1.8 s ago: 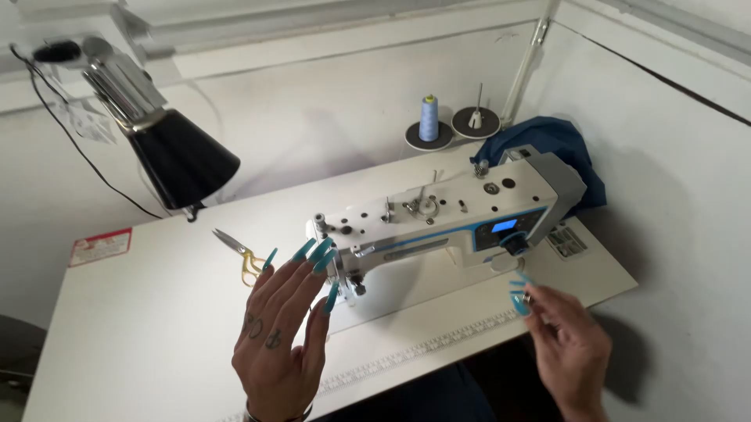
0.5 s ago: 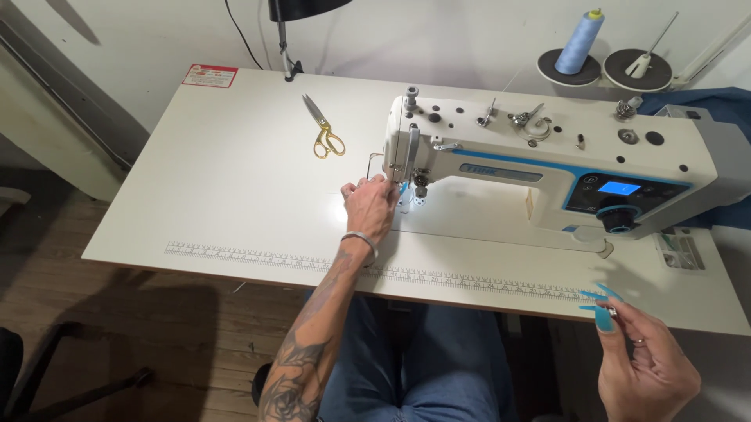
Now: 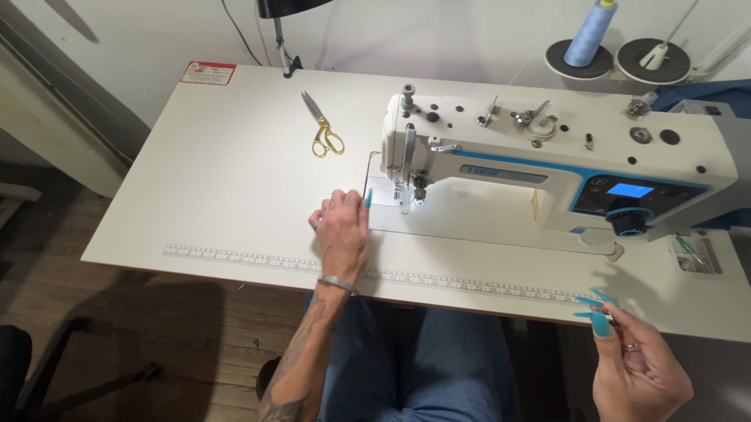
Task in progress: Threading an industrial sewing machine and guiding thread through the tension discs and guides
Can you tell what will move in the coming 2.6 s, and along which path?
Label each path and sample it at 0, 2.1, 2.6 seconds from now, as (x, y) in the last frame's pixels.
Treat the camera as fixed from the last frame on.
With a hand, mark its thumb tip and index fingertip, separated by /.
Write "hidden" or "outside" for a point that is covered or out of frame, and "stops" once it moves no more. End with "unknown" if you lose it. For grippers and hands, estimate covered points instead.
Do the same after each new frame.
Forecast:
left hand: (364, 203)/(364, 209) (377, 314)/(367, 326) (370, 321)/(355, 332)
right hand: (598, 317)/(612, 306) (395, 183)/(422, 190) (410, 194)/(419, 199)

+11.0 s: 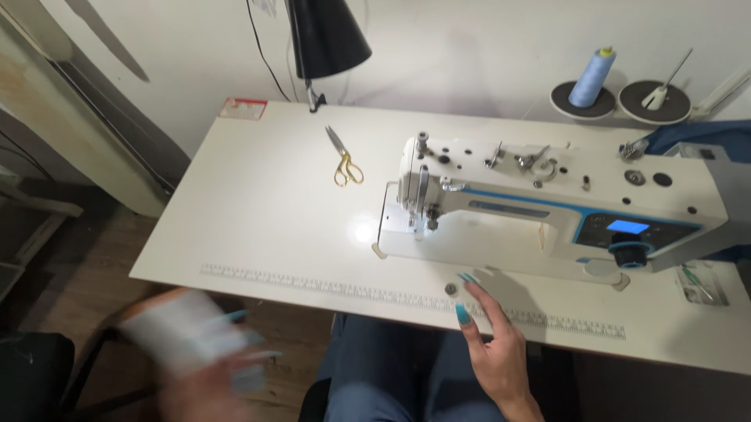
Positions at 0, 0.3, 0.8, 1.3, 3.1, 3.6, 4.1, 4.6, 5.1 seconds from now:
white thread cone with orange core: hidden (430, 326) (450, 349) (388, 362) hidden hidden (253, 361) (477, 372) (498, 346)
right hand: (461, 319)/(468, 286) (473, 349)/(447, 314) (467, 361)/(459, 368) (483, 376)/(470, 377) (350, 232)/(399, 206) (232, 269)/(242, 258) (355, 374)/(360, 379) (560, 353)/(531, 341) (530, 383)/(540, 381)

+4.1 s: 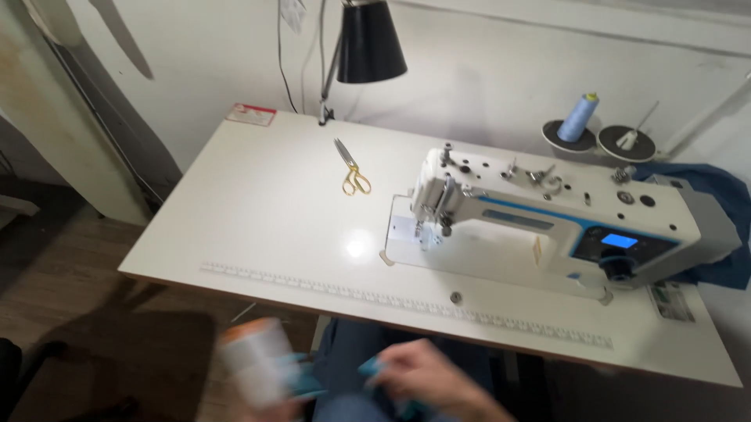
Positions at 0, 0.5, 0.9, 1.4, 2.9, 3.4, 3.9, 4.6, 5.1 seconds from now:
small metal bobbin: (456, 298) (456, 298) (456, 298) (456, 298) (456, 298) (456, 298) (456, 298) (469, 305) (482, 312)
white thread cone with orange core: (261, 361) (501, 366) (519, 342) (502, 346) (398, 297) (405, 276) stops
left hand: (306, 360)/(324, 358) (500, 372)/(522, 384) (531, 353)/(540, 356) (509, 357)/(494, 346) (432, 305)/(419, 286) (431, 293)/(400, 267) (516, 347)/(509, 365) (501, 258)/(483, 273) (485, 231)/(474, 245)
right hand: (373, 373)/(378, 379) (590, 340)/(556, 334) (566, 366)/(570, 368) (589, 368)/(571, 372) outside outside (631, 350)/(633, 357) (494, 293)/(491, 286) (489, 317)/(481, 303)

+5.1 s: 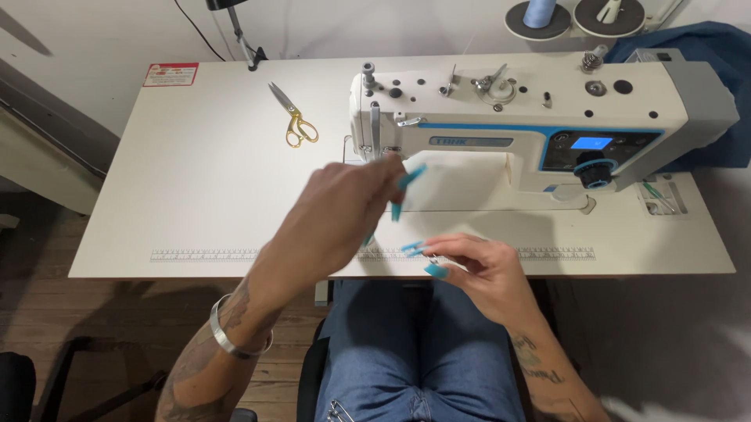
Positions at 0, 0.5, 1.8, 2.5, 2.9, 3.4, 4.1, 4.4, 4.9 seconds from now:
small metal bobbin: (435, 259) (460, 276) (496, 273) (526, 245) (530, 252) (541, 254) (551, 260) stops
left hand: (397, 180)/(390, 199) (452, 303)/(443, 263) (494, 284)/(502, 278) (526, 249)/(520, 261) (532, 245)/(514, 268) (544, 245)/(538, 265) (551, 248)/(548, 269) (533, 251)/(536, 265) (539, 254)/(542, 271)
right hand: (434, 269)/(426, 254) (469, 275)/(454, 270) (549, 291)/(567, 295) (581, 252)/(565, 239) (597, 266)/(604, 270) (589, 230)/(583, 231) (596, 210)/(592, 217) (618, 236)/(616, 225) (582, 196)/(577, 200)

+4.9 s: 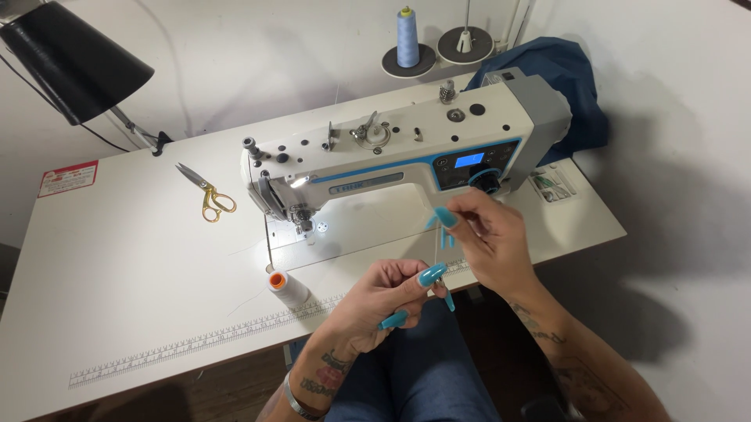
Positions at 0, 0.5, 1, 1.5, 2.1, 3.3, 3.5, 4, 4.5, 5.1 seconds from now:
small metal bobbin: (433, 284) (401, 259) (405, 256) (417, 275) (432, 284) (416, 262) (428, 278) (435, 289) (401, 264) (423, 283)
left hand: (430, 276)/(438, 290) (398, 249)/(407, 265) (401, 246)/(416, 269) (415, 263)/(430, 286) (424, 275)/(444, 296) (411, 250)/(428, 270) (424, 265)/(438, 284) (430, 280)/(448, 294) (393, 256)/(416, 268) (419, 272)/(433, 280)
right hand: (444, 217)/(444, 221) (444, 247)/(444, 249) (443, 296)/(442, 288) (463, 290)/(451, 277) (442, 228)/(446, 233) (439, 297)/(443, 288) (453, 274)/(455, 266) (438, 248)/(441, 244) (439, 271)/(439, 264) (460, 271)/(459, 259)

